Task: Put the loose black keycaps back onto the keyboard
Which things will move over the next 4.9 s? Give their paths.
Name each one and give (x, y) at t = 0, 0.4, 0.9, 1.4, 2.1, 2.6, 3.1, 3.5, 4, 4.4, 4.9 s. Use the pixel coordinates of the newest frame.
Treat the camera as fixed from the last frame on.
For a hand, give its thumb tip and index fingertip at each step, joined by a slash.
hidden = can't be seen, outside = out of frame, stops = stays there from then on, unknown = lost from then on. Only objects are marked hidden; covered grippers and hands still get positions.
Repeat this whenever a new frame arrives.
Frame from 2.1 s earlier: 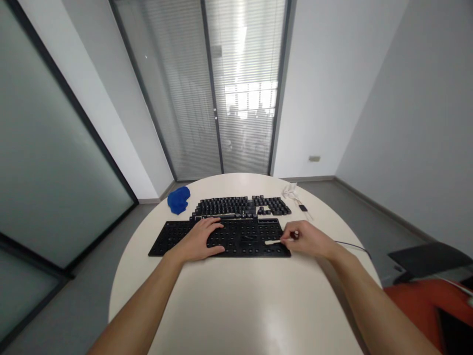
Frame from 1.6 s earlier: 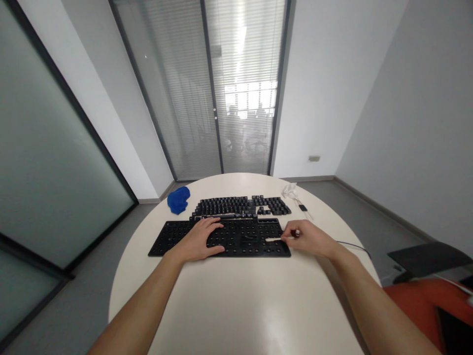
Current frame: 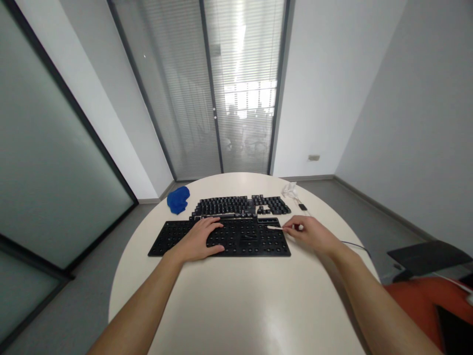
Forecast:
small light-colored cleaning brush: (285, 229) (287, 231) (288, 234) (290, 239) (283, 239) (282, 244) (300, 210) (312, 205) (309, 208) (307, 211) (307, 211)
black keyboard base: (221, 238) (221, 238) (221, 238) (221, 238) (221, 238) (221, 238) (220, 236) (225, 239) (239, 245) (253, 243) (256, 242)
right hand: (285, 230)/(283, 231) (288, 232)/(287, 234) (292, 237)/(289, 239) (293, 242)/(293, 245) (286, 241)/(286, 244) (284, 247)/(285, 249) (294, 212)/(290, 210) (313, 210)/(308, 203) unknown

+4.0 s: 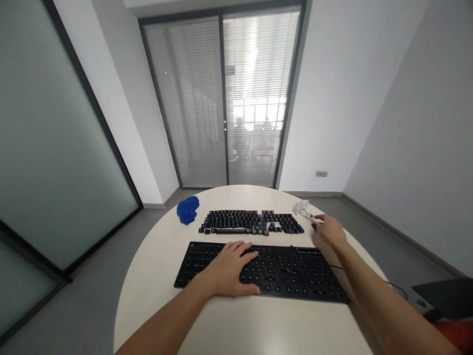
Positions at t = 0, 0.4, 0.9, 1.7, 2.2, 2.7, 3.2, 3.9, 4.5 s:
black keyboard base: (256, 268) (270, 267) (275, 267) stops
small black keycap: (201, 230) (201, 230) (204, 231) (200, 233) (229, 241) (240, 254) (215, 272) (201, 280) (201, 280)
left hand: (260, 297)/(260, 254) (283, 295)/(276, 254) (211, 231)/(212, 229) (201, 235)/(201, 233) (232, 247)/(232, 242) (240, 261)/(238, 251) (213, 246)/(213, 241) (204, 231)/(204, 233) (204, 235)/(206, 230)

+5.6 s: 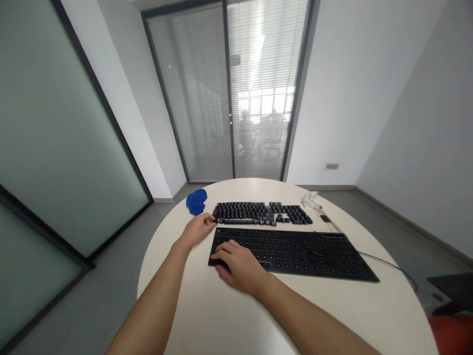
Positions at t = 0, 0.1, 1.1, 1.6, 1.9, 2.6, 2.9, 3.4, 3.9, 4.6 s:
small black keycap: (214, 222) (215, 221) (230, 231) (223, 258) (221, 261) stops
small black keycap: (221, 221) (221, 221) (221, 221) (221, 221) (221, 221) (221, 221) (221, 221) (221, 221) (221, 217) (241, 232)
left hand: (215, 223)/(215, 220) (217, 223)/(217, 221) (228, 231)/(231, 229) (227, 235)/(229, 230) (227, 235)/(229, 229) (219, 222)/(222, 219) (220, 221)/(224, 219) (219, 223)/(222, 221) (221, 219)/(223, 216) (241, 234)/(241, 232)
right hand: (218, 266)/(212, 260) (220, 262)/(214, 257) (236, 242)/(234, 238) (223, 263)/(221, 257) (221, 265)/(221, 259) (224, 269)/(217, 261) (226, 268)/(218, 261) (227, 267)/(219, 262) (231, 252)/(226, 251) (245, 237)/(241, 230)

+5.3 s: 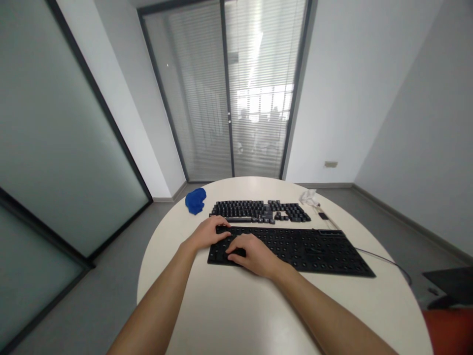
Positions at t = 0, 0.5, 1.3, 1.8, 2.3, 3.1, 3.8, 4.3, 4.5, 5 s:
left hand: (229, 234)/(230, 229) (229, 233)/(231, 228) (230, 233)/(232, 229) (229, 233)/(232, 229) (224, 221)/(228, 221) (226, 222)/(228, 224) (227, 223)/(231, 225) (224, 220)/(229, 221) (222, 216)/(227, 217) (232, 219)/(235, 221)
right hand: (229, 258)/(226, 255) (230, 260)/(226, 257) (233, 262)/(228, 260) (233, 262)/(229, 262) (238, 249)/(233, 250) (252, 232)/(250, 235) (253, 232)/(251, 235) (253, 231)/(250, 232) (256, 227)/(253, 221) (255, 220)/(251, 222)

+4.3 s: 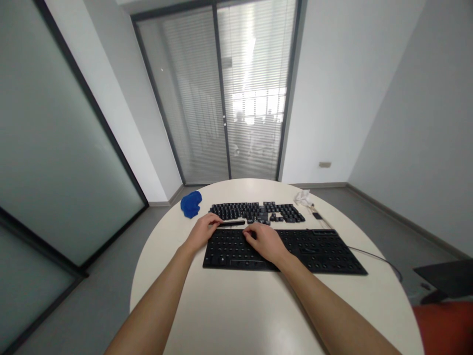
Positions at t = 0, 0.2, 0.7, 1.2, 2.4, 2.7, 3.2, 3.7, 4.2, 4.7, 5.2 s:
long black spacebar keycap: (231, 223) (230, 220) (237, 223) (245, 236) (248, 262) stops
small black keycap: (251, 221) (251, 221) (251, 221) (251, 221) (251, 221) (251, 221) (251, 221) (251, 221) (251, 221) (249, 222) (261, 234)
left hand: (218, 223)/(223, 224) (216, 219)/(221, 220) (226, 222)/(229, 224) (238, 247)/(240, 241) (236, 264)/(241, 260) (237, 265)/(240, 261) (239, 266)/(240, 261) (247, 243)/(251, 232) (250, 223)/(251, 221) (247, 224)/(248, 223) (256, 233)/(258, 231)
right hand: (247, 233)/(244, 234) (249, 229)/(247, 224) (248, 222)/(245, 224) (255, 239)/(253, 234) (259, 265)/(255, 264) (259, 265)/(256, 265) (260, 266)/(255, 263) (265, 247)/(261, 248) (267, 245)/(263, 245) (267, 245)/(263, 246) (269, 241)/(264, 233)

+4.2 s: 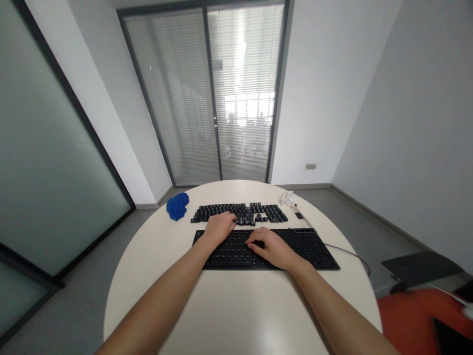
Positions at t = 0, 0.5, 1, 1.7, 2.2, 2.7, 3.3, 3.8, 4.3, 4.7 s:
black keyboard base: (256, 248) (256, 248) (256, 248) (256, 248) (256, 248) (256, 248) (256, 248) (252, 247) (247, 249) (246, 248)
small black keycap: (236, 223) (234, 223) (244, 234) (254, 251) (253, 257) (254, 260) (254, 263) (248, 262) hidden hidden
left hand: (234, 224)/(236, 221) (232, 224)/(233, 223) (239, 234)/(242, 232) (252, 254)/(254, 253) (250, 257)/(254, 255) (251, 258)/(254, 258) (252, 266)/(253, 266) (245, 265)/(245, 262) (238, 266)/(239, 259) (237, 266)/(238, 259)
right hand: (249, 245)/(246, 245) (249, 245)/(246, 246) (251, 241)/(247, 233) (254, 252)/(255, 253) (253, 261)/(256, 259) (254, 264)/(256, 262) (254, 265)/(256, 265) (248, 263)/(248, 261) (245, 227)/(242, 226) (241, 224)/(238, 222)

